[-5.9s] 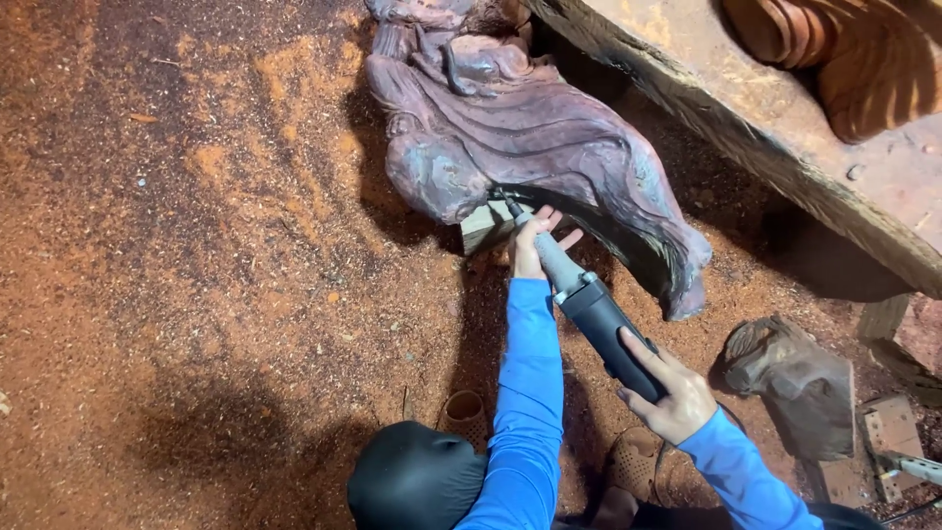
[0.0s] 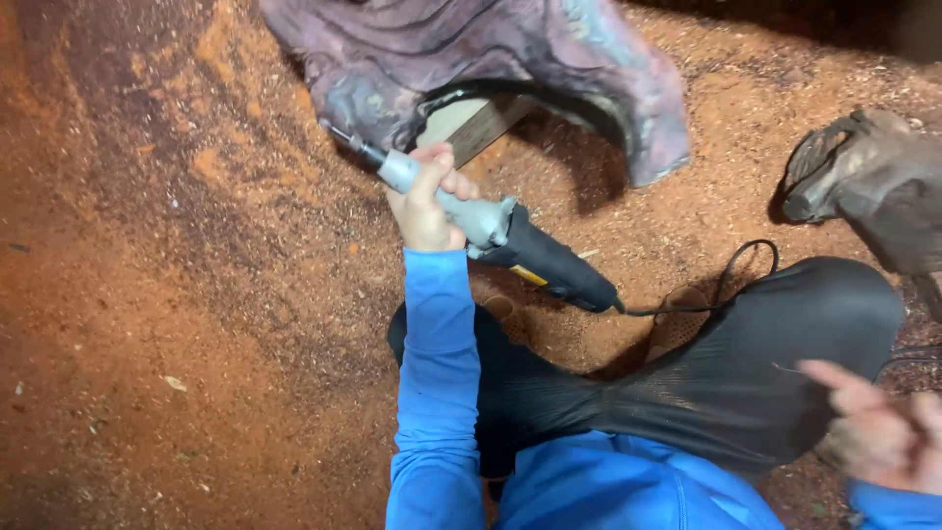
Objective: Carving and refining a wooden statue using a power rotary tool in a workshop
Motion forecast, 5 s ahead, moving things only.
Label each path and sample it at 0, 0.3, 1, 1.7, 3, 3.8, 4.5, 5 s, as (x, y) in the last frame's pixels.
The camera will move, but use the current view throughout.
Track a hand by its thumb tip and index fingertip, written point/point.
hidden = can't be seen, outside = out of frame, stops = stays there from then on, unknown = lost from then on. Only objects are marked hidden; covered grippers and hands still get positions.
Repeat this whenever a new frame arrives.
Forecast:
black and grey rotary grinder: (505, 236) (546, 257) (540, 237) (571, 203) (575, 214) (576, 209) (585, 213) (586, 216)
left hand: (450, 158)/(446, 153) (511, 168)/(511, 154) (503, 155)/(498, 141) (530, 122)/(520, 99) (544, 132)/(521, 103) (546, 132)/(529, 103) (567, 134)/(546, 128) (566, 138)/(541, 117)
right hand: (888, 383)/(809, 363) (722, 328)/(747, 272) (595, 332)/(589, 242) (615, 287)/(625, 217) (607, 297)/(623, 232) (608, 293)/(624, 225) stops

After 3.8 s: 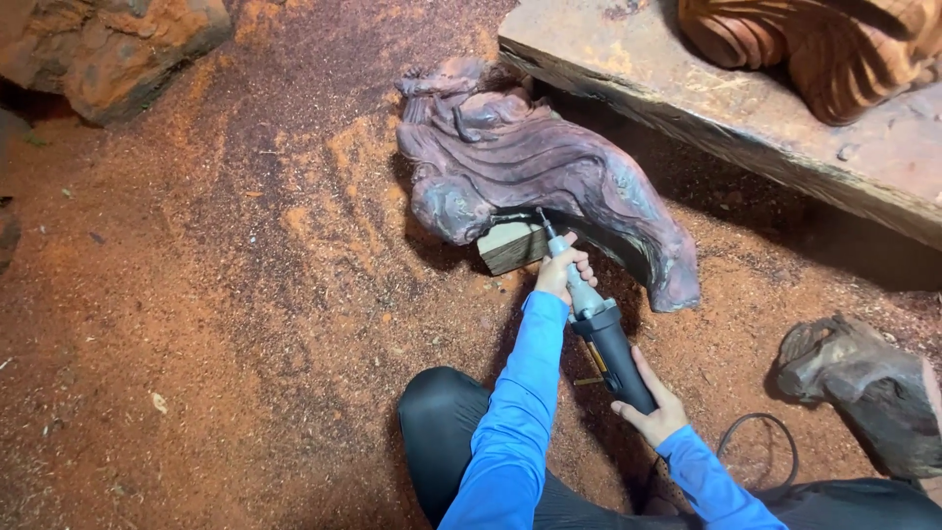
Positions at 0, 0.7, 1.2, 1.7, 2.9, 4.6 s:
black and grey rotary grinder: (598, 322) (605, 327) (605, 330) (612, 336) (618, 345) (566, 364)
left hand: (586, 254)/(574, 233) (602, 259)/(585, 252) (601, 261)/(582, 243) (611, 265)/(590, 254) (621, 274)/(612, 274) (540, 286)/(539, 285)
right hand: (614, 407)/(636, 347) (612, 411)/(638, 351) (617, 413)/(642, 351) (620, 413)/(642, 353) (604, 416)/(632, 371) unknown

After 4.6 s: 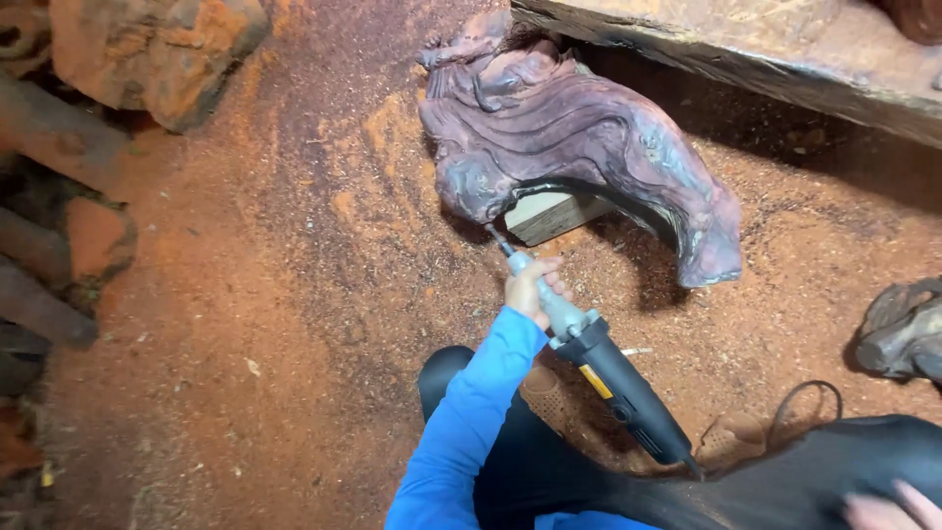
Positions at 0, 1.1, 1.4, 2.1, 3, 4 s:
black and grey rotary grinder: (584, 342) (573, 308) (576, 307) (567, 300) (575, 301) (565, 296)
left hand: (556, 263)/(557, 262) (551, 235)/(535, 246) (554, 236)/(540, 243) (552, 227)/(549, 231) (575, 228)/(542, 235) (554, 235)/(550, 242)

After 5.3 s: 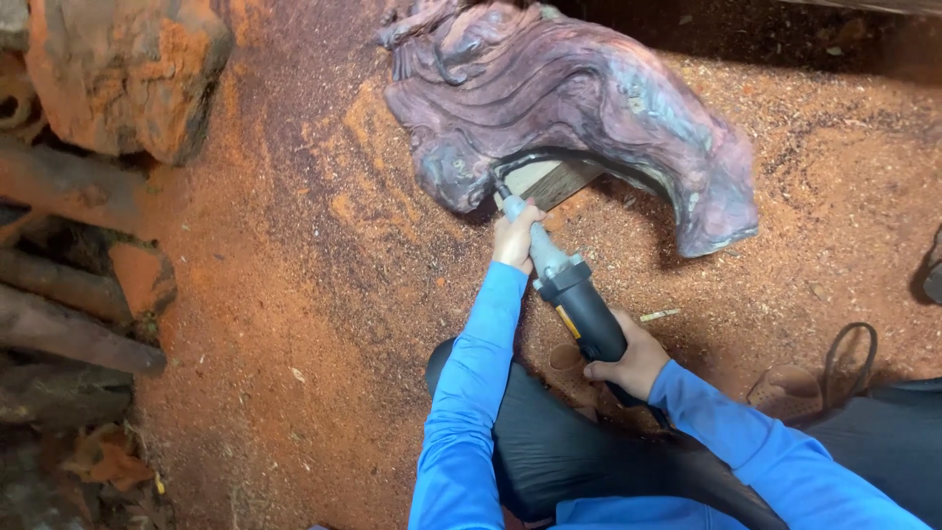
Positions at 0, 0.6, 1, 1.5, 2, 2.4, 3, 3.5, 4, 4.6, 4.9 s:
black and grey rotary grinder: (565, 281) (572, 279) (570, 282) (567, 281) (570, 285) (573, 275) (566, 277) (563, 280) (561, 289) (587, 274) (563, 287)
left hand: (546, 210)/(540, 203) (556, 210)/(540, 215) (549, 216)/(540, 219) (544, 216)/(538, 217) (556, 209)/(542, 215) (557, 205)/(542, 213) (548, 208)/(539, 214) (537, 212)/(528, 214) (538, 219)/(528, 223) (587, 201)/(567, 207) (544, 213)/(555, 200)
right hand: (581, 367)/(597, 309) (585, 371)/(596, 314) (581, 368)/(594, 309) (580, 368)/(593, 308) (580, 370)/(596, 311) (590, 359)/(599, 306) (580, 361)/(591, 304) (579, 364)/(589, 303) (578, 374)/(588, 315) (595, 365)/(613, 310) (602, 382)/(604, 322)

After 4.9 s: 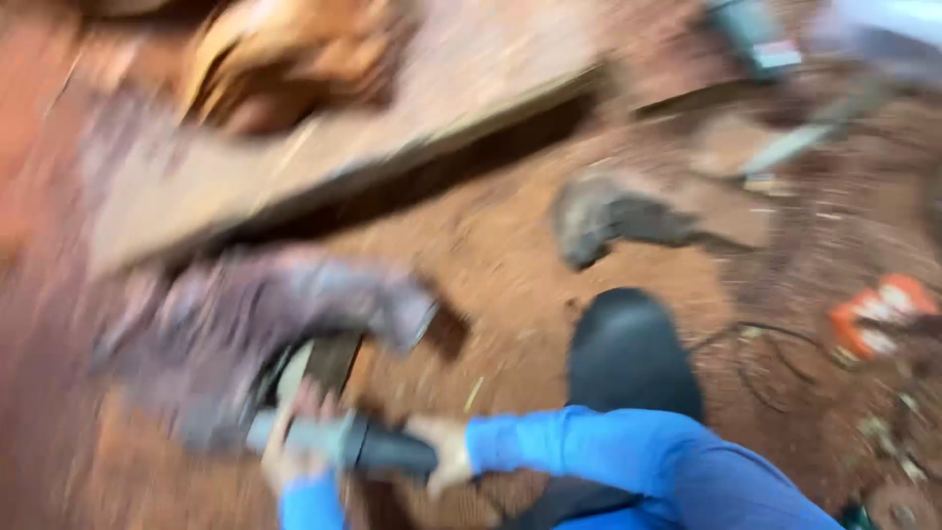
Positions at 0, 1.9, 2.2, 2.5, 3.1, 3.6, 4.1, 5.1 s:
black and grey rotary grinder: (350, 443) hidden hidden hidden (409, 412) (364, 410) (354, 417) (350, 424)
right hand: (429, 491)/(403, 441) outside outside outside (525, 439)/(472, 375) (442, 469)/(403, 393) (406, 487)/(366, 423) (420, 496)/(371, 436)

